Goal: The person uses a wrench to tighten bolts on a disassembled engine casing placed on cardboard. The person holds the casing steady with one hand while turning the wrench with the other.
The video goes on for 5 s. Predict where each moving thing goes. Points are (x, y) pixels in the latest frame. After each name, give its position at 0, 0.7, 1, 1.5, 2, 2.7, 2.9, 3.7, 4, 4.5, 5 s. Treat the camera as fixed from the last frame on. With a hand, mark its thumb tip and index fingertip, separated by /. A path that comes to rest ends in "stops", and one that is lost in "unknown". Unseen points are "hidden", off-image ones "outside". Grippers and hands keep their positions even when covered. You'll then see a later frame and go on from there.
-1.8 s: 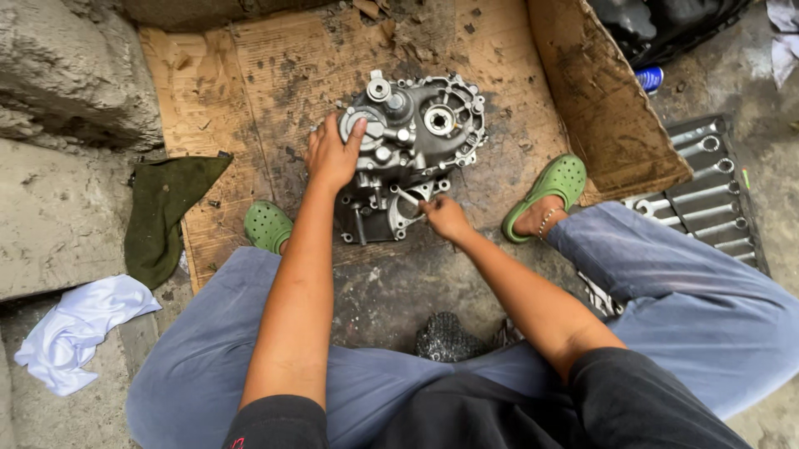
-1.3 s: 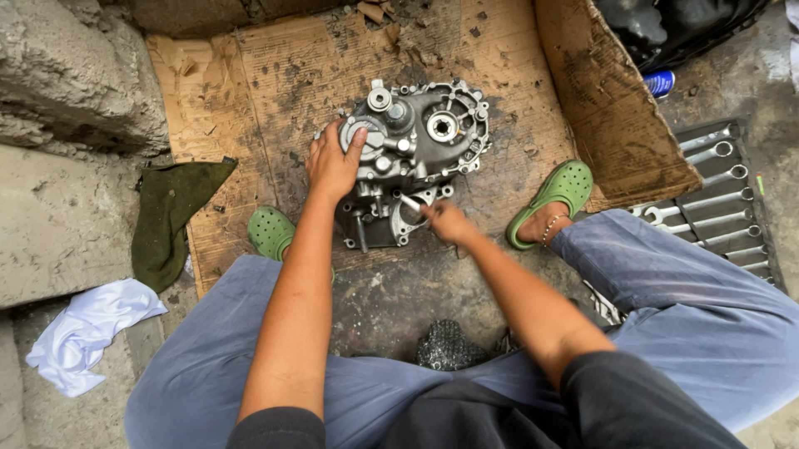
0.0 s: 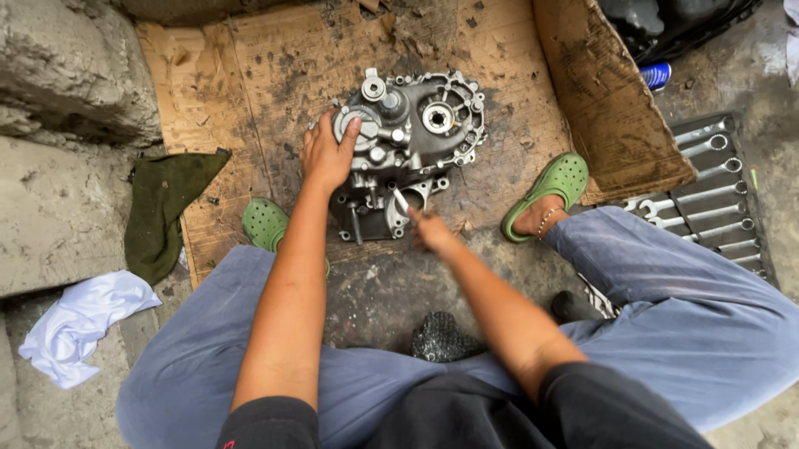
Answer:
silver combination wrench: (409, 212) (420, 202) (424, 181) (425, 176) (402, 211) (424, 192) (424, 179) (403, 211) (384, 216) (422, 178) (421, 175)
right hand: (406, 207)/(410, 217) (419, 200)/(426, 208) (416, 187)/(434, 195) (415, 180)/(433, 177) (400, 205)/(396, 223) (423, 192)/(439, 201) (414, 183)/(435, 189) (401, 205)/(399, 235) (388, 213)/(377, 229) (415, 184)/(442, 189) (411, 184)/(438, 186)

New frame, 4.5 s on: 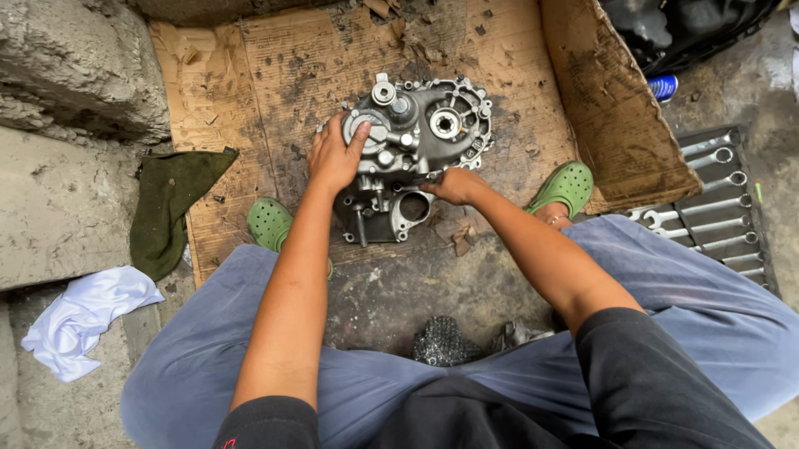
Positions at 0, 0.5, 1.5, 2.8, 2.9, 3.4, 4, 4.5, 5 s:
silver combination wrench: (427, 182) (426, 179) (420, 198) (429, 191) (420, 205) (394, 219) (430, 178) (428, 177) (399, 215)
right hand: (420, 188)/(446, 193) (416, 188)/(443, 191) (414, 199)/(445, 221) (420, 194)/(437, 204) (416, 203)/(427, 217) (396, 225)/(391, 232) (426, 187)/(447, 190) (418, 187)/(438, 182) (400, 209)/(394, 230)

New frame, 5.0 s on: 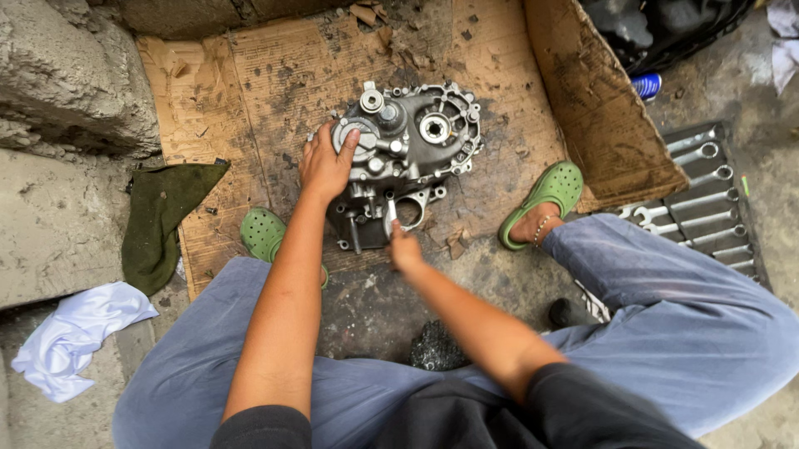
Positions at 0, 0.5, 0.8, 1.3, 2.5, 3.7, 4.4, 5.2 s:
silver combination wrench: (393, 220) (411, 219) (418, 197) (422, 187) (401, 221) (400, 226) (417, 198) (419, 215)
right hand: (394, 214)/(388, 235) (413, 217)/(414, 235) (413, 197)/(429, 207) (413, 192)/(430, 191) (403, 221)/(406, 234) (406, 230)/(401, 237) (411, 197)/(427, 207) (418, 216)/(421, 228)

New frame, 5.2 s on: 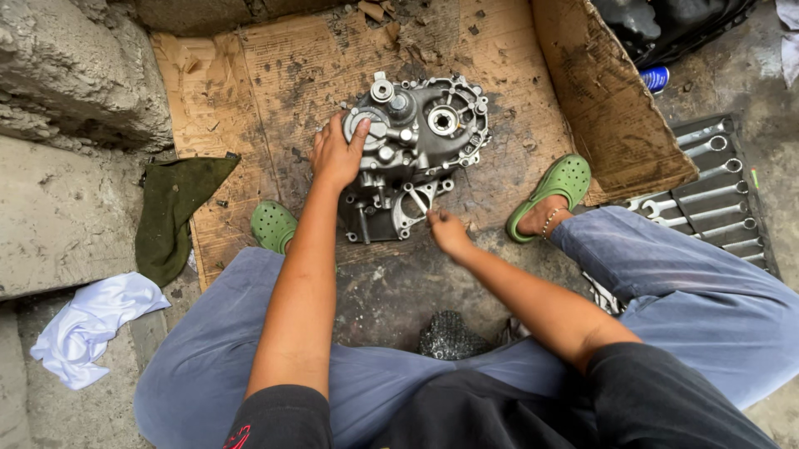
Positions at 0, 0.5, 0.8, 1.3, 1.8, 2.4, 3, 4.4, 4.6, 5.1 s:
silver combination wrench: (426, 210) (434, 179) (412, 210) (417, 215) (429, 177) (414, 200) (420, 195) (415, 198) (416, 194) (415, 205)
left hand: (367, 124)/(342, 113) (371, 122)/(345, 110) (367, 126)/(343, 115) (366, 125)/(343, 114) (366, 128)/(342, 116) (364, 120)/(339, 108) (380, 142)/(341, 118) (375, 149)/(336, 125) stops
right hand: (425, 210)/(427, 222) (424, 184)/(440, 191) (409, 204)/(413, 222) (422, 216)/(421, 230) (422, 184)/(441, 191) (414, 196)/(422, 208) (418, 197)/(435, 210) (408, 198)/(428, 207) (405, 196)/(427, 210) (409, 198)/(426, 217)

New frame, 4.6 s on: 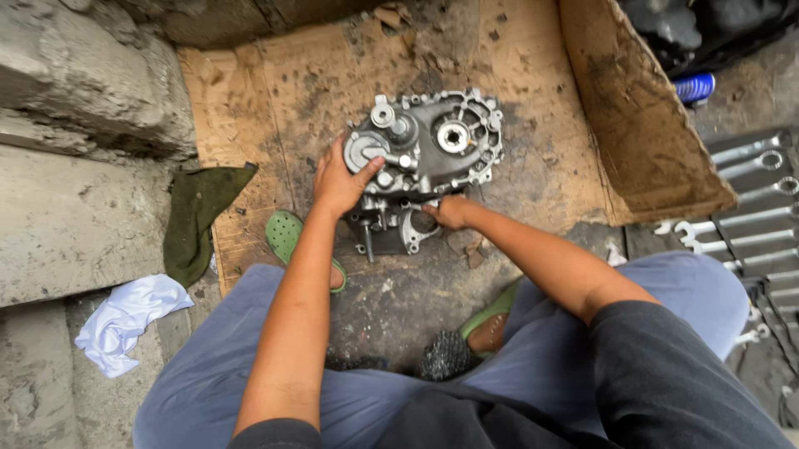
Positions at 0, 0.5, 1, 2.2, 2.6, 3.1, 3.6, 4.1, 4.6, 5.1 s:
silver combination wrench: (431, 203) (429, 216) (425, 224) (425, 208) (428, 201) (432, 210) (431, 214) (423, 212) (422, 205) (427, 198)
right hand: (419, 206)/(442, 219) (422, 209)/(440, 229) (424, 218)/(437, 241) (420, 205)/(428, 214) (420, 205)/(443, 216) (423, 205)/(447, 228) (423, 214)/(445, 228) (421, 214)/(440, 233) (418, 204)/(433, 227) (415, 204)/(435, 207)

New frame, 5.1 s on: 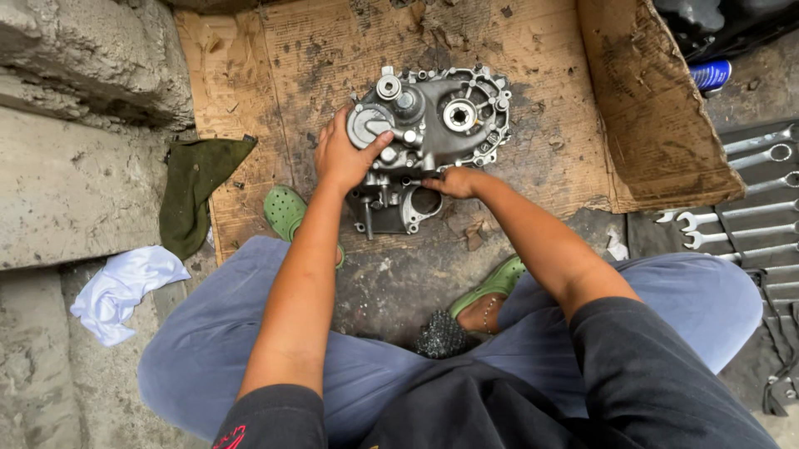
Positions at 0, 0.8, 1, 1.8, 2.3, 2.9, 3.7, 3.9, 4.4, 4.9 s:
silver combination wrench: (429, 178) (429, 178) (430, 180) (435, 182) (437, 178) (440, 175) (438, 177) (439, 183) (426, 221) (411, 205)
right hand: (417, 184)/(436, 188) (420, 183)/(447, 195) (421, 184)/(450, 195) (431, 184)/(459, 183) (427, 182)/(460, 182) (428, 183)/(458, 181) (428, 185)/(454, 181) (428, 188)/(453, 187) (429, 222)/(438, 221) (414, 208)/(427, 205)

